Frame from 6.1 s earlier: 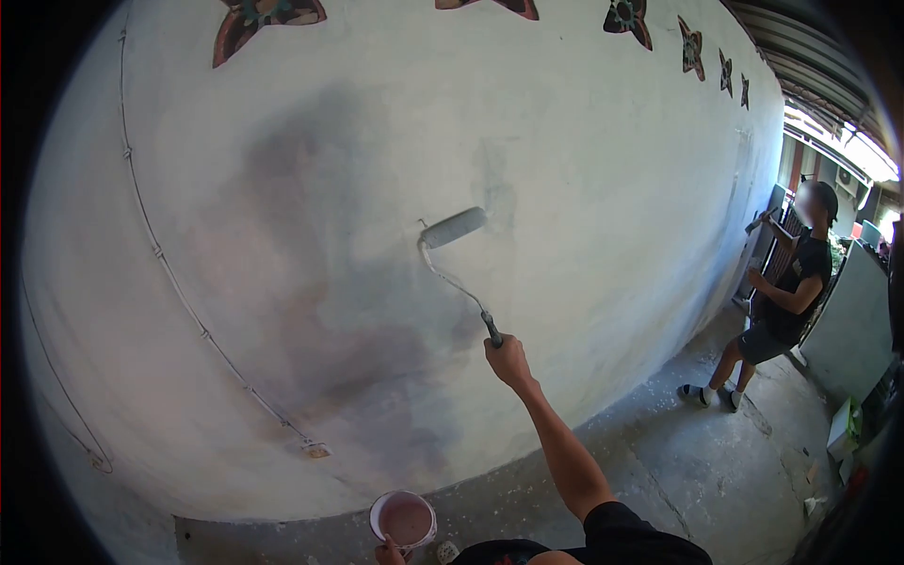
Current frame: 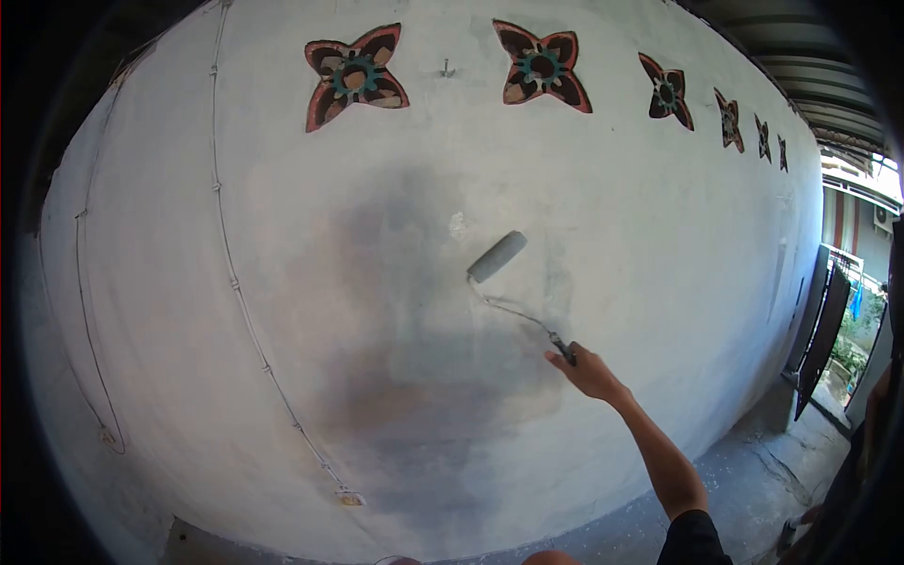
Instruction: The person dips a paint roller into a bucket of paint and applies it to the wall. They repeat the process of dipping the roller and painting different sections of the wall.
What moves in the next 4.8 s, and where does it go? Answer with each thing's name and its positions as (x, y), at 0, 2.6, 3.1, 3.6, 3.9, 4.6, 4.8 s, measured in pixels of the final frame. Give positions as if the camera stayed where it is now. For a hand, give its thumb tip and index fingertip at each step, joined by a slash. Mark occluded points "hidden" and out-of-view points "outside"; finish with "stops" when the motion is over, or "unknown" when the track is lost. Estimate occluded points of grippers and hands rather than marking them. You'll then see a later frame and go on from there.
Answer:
paint roller with black handle: hidden hidden (482, 191) (532, 257) (584, 202) (579, 242) (573, 196)
small pink paint bucket with yellow label: hidden hidden outside outside outside (505, 533) (521, 519)

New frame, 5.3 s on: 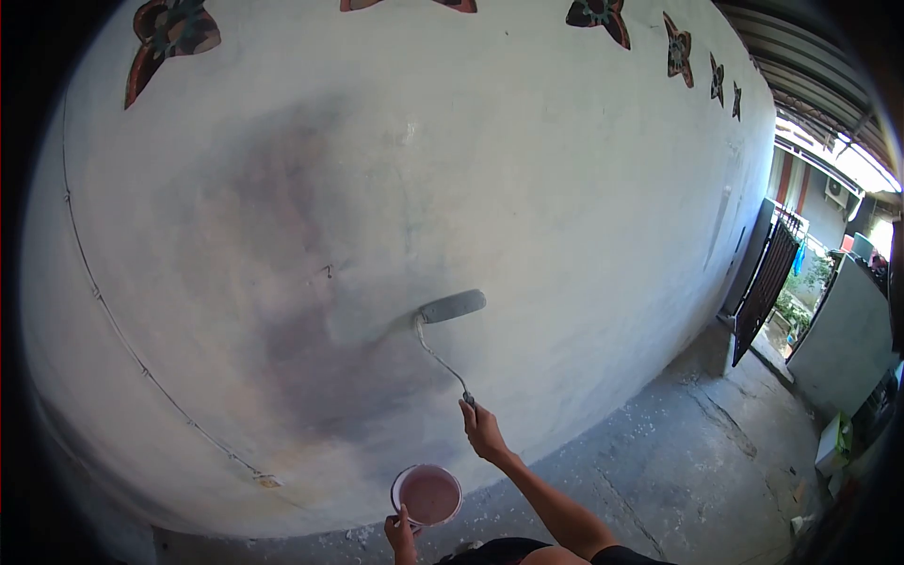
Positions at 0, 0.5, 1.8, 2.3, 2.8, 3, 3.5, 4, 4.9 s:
paint roller with black handle: (451, 307) (498, 171) (486, 287) (483, 296) (489, 225) (492, 303) (482, 256) (516, 355) (395, 486)
small pink paint bucket with yellow label: (427, 496) (420, 494) (478, 528) (461, 534) (456, 518) (454, 518) (442, 490) (421, 485) (388, 500)
left hand: (401, 504)/(404, 518) (395, 506)/(403, 514) (466, 553)/(467, 555) (455, 560)/(455, 562) (440, 540)/(443, 544) (438, 540)/(441, 544) (420, 512)/(421, 520) (384, 496)/(378, 500) (376, 500)/(370, 508)
right hand: (462, 401)/(463, 415) (497, 289)/(491, 324) (510, 377)/(511, 401) (503, 381)/(509, 409) (504, 329)/(510, 362) (515, 382)/(523, 406) (509, 355)/(519, 381) (551, 423)/(558, 446) (526, 499)/(510, 487)

